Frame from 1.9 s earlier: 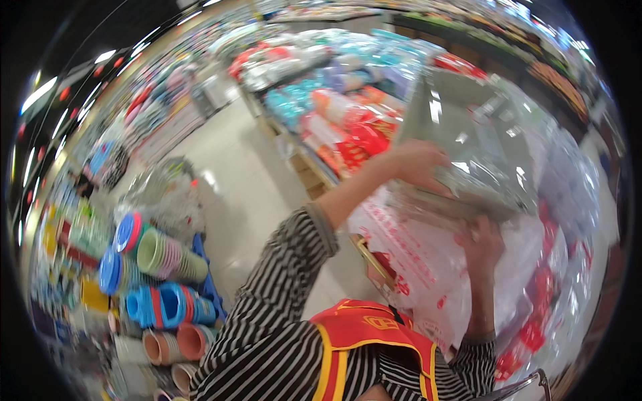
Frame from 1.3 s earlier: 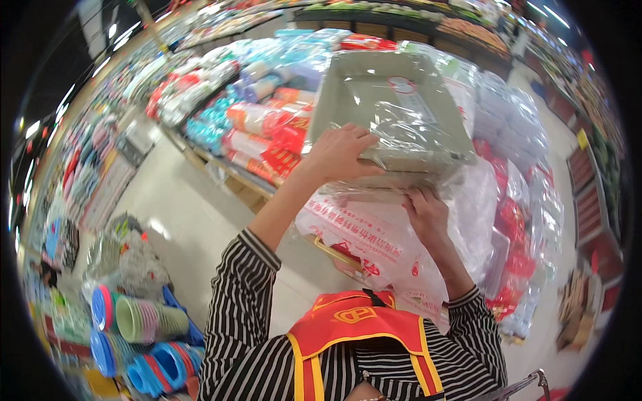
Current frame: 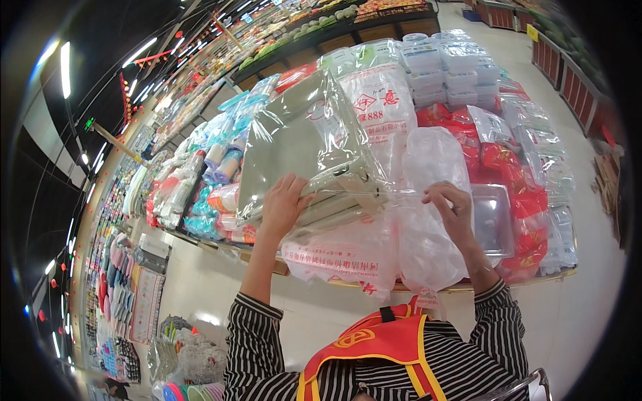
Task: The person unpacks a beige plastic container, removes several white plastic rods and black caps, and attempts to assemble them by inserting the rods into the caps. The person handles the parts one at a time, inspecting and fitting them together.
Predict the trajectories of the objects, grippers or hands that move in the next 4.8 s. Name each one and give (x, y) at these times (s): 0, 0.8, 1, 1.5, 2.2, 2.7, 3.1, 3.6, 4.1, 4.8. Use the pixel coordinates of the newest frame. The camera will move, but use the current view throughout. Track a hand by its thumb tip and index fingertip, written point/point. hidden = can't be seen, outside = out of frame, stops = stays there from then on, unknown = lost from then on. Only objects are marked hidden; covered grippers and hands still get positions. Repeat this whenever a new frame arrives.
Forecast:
clear plastic wrap: (336, 165) (307, 172) (300, 171) (322, 136) (304, 146) (309, 135) (312, 145) (312, 148) (295, 153) (301, 153)
left hand: (315, 196)/(305, 183) (322, 186)/(322, 178) (318, 189)/(319, 182) (340, 164)/(337, 168) (346, 163)/(344, 167) (343, 163)/(342, 166) (348, 160)/(348, 162) (372, 162)/(364, 156) (343, 154)/(333, 146) (243, 384)/(236, 382)
right hand: (431, 195)/(429, 201) (383, 158)/(386, 157) (334, 161)/(332, 158) (360, 132)/(352, 127) (335, 174)/(325, 162) (342, 159)/(330, 156) (334, 155)/(318, 151) (324, 167)/(312, 162) (327, 139)/(320, 137) (325, 129)/(323, 129)

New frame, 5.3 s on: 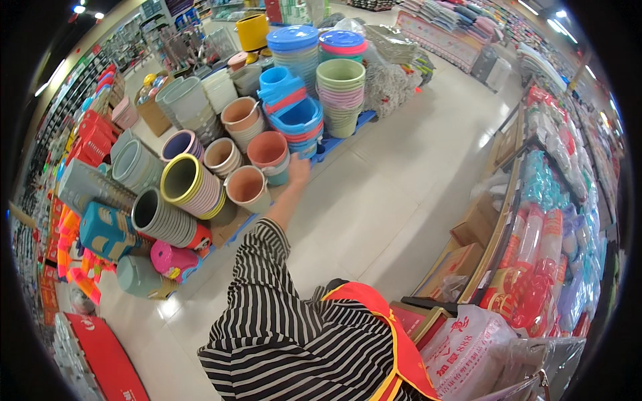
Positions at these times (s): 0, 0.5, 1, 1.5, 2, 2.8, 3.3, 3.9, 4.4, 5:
clear plastic wrap: (542, 363) (536, 366) (527, 386) (528, 391) (525, 395) (524, 392) stops
left hand: (306, 158)/(301, 153) (447, 203)/(452, 198) (556, 287)/(564, 288) (518, 385)/(537, 377) (511, 393)/(515, 400) (507, 393)/(518, 385) (506, 391)/(511, 384) (506, 387)/(510, 382) (508, 389)/(509, 385) (514, 384)/(513, 382)
right hand: (528, 397)/(527, 393) (520, 398)/(526, 393) (521, 390)/(528, 388) (523, 397)/outside outside (509, 399)/(517, 396) (508, 399)/(517, 390) (516, 394)/(518, 391) outside/(512, 396) (501, 400)/(512, 395)

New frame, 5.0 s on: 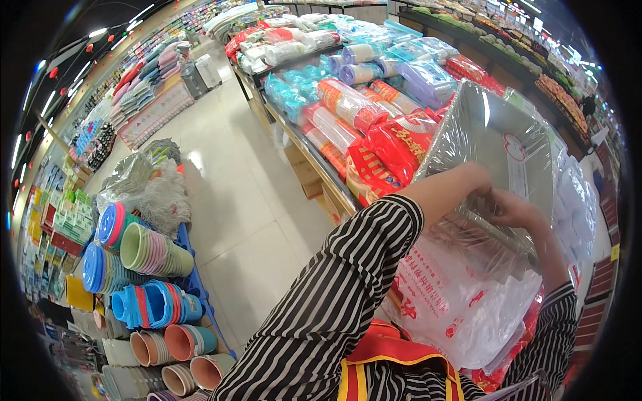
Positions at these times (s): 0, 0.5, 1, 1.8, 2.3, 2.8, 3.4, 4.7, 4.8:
stack of beige plastic trays: (492, 165) (492, 165) (492, 165) (492, 165) (492, 165) (492, 165) (501, 188) (503, 190) (494, 188)
clear plastic wrap: (492, 180) (485, 178) (504, 168) (531, 185) (535, 214) (571, 256) (558, 286) (514, 252) (480, 249)
left hand: (478, 192)/(476, 191) (478, 195)/(478, 192) (473, 192)/(474, 191) (465, 115)/(453, 110) (455, 98)/(450, 100) (474, 167)/(473, 154) (477, 243)/(488, 230) (433, 277)/(436, 271) (420, 267)/(416, 260)
right hand: (489, 222)/(490, 204) (489, 220)/(488, 203) (488, 207)/(485, 201) (511, 221)/(518, 225) (495, 290)/(505, 295) (521, 283)/(527, 290) (484, 290)/(490, 290) (488, 257)/(503, 248) (485, 250)/(502, 243)

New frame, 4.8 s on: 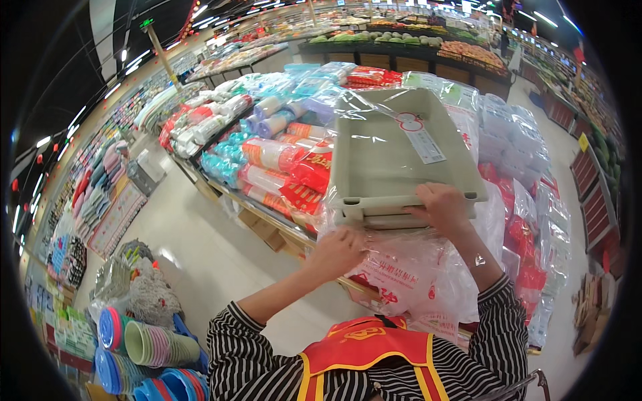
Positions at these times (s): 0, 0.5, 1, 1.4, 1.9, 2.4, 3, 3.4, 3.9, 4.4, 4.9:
stack of beige plastic trays: (403, 160) (407, 160) (406, 165) (407, 168) (409, 167) (405, 164) (401, 157) (411, 168) (416, 174) (415, 179) (415, 181)
clear plastic wrap: (356, 200) (374, 249) (418, 258) (448, 260) (427, 274) (427, 274) (427, 274) (427, 274) (427, 274) (390, 111) (374, 102)
left hand: (363, 251)/(355, 247) (359, 317)/(355, 310) (357, 250)/(360, 226) (383, 213)/(382, 186) (383, 208)/(366, 200) (378, 184)/(359, 179) (366, 120)/(342, 120) (387, 167)/(367, 163) (405, 228)/(391, 216) (367, 171)/(379, 146) (372, 129)/(383, 115)
right hand: (411, 210)/(422, 197) (416, 204)/(434, 194) (408, 252)/(412, 240) (451, 247)/(458, 251) (468, 214)/(458, 218) (460, 209)/(451, 207) (463, 203)/(461, 177) (480, 211)/(467, 198) (483, 218)/(466, 219) (484, 229)/(478, 223) (385, 220)/(400, 197)

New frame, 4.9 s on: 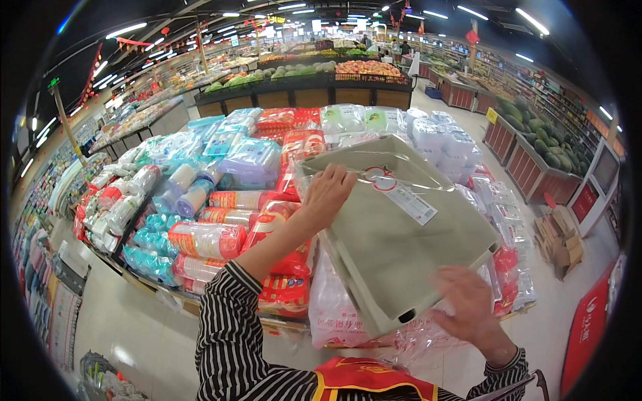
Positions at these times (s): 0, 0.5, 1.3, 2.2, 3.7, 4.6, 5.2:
stack of beige plastic trays: (399, 236) (393, 234) (393, 228) (434, 245) stops
clear plastic wrap: (351, 165) (334, 164) (356, 141) (426, 324) stops
white label card with red apple outline: (403, 196) (403, 196) (403, 196) (403, 196) (403, 196) (390, 197) (371, 214)
left hand: (340, 194)/(352, 175) (312, 169)/(317, 167) (322, 143)/(316, 133) (458, 309)/(450, 265) (437, 302)/(435, 282) (400, 227)/(401, 207) (361, 237)/(361, 197)
right hand: (424, 307)/(434, 280) (391, 333)/(414, 323) (398, 347)/(422, 335) (487, 267)/(486, 257) (488, 227)/(488, 215) (465, 269)/(488, 234) (465, 267)/(480, 240)

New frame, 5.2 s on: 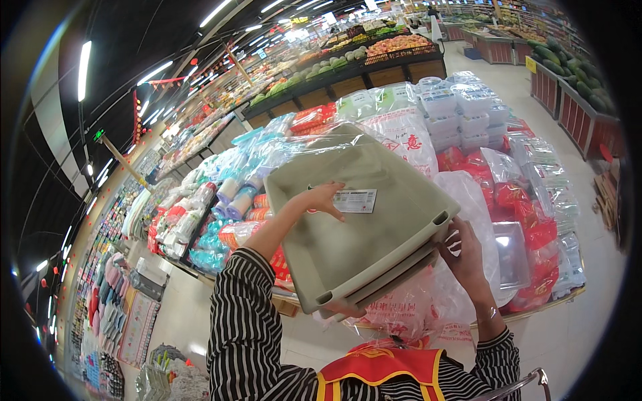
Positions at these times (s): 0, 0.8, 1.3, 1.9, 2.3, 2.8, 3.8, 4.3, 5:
stack of beige plastic trays: (359, 221) (358, 224) (373, 255) (373, 255) (373, 255) (373, 255) (372, 238) (359, 240) (348, 241)
white label card with red apple outline: (343, 199) (324, 197) (403, 178) (466, 216) (463, 227) (471, 234) (472, 211) (472, 204) (524, 219)
left hand: (341, 221)/(344, 184) (329, 189)/(326, 184) (387, 154)/(393, 147) (440, 202)/(444, 200) (438, 215)/(444, 215) (440, 222)/(444, 217) (369, 254)/(360, 244) (323, 270)/(310, 265) (295, 299)/(291, 293)
right hand: (439, 247)/(452, 214) (442, 246)/(450, 217) (446, 283)/(469, 223) (460, 267)/(484, 230) (461, 271)/(478, 241) (468, 275)/(486, 248) (446, 257)/(464, 227) (473, 236)/(474, 236) (516, 245)/(521, 233)

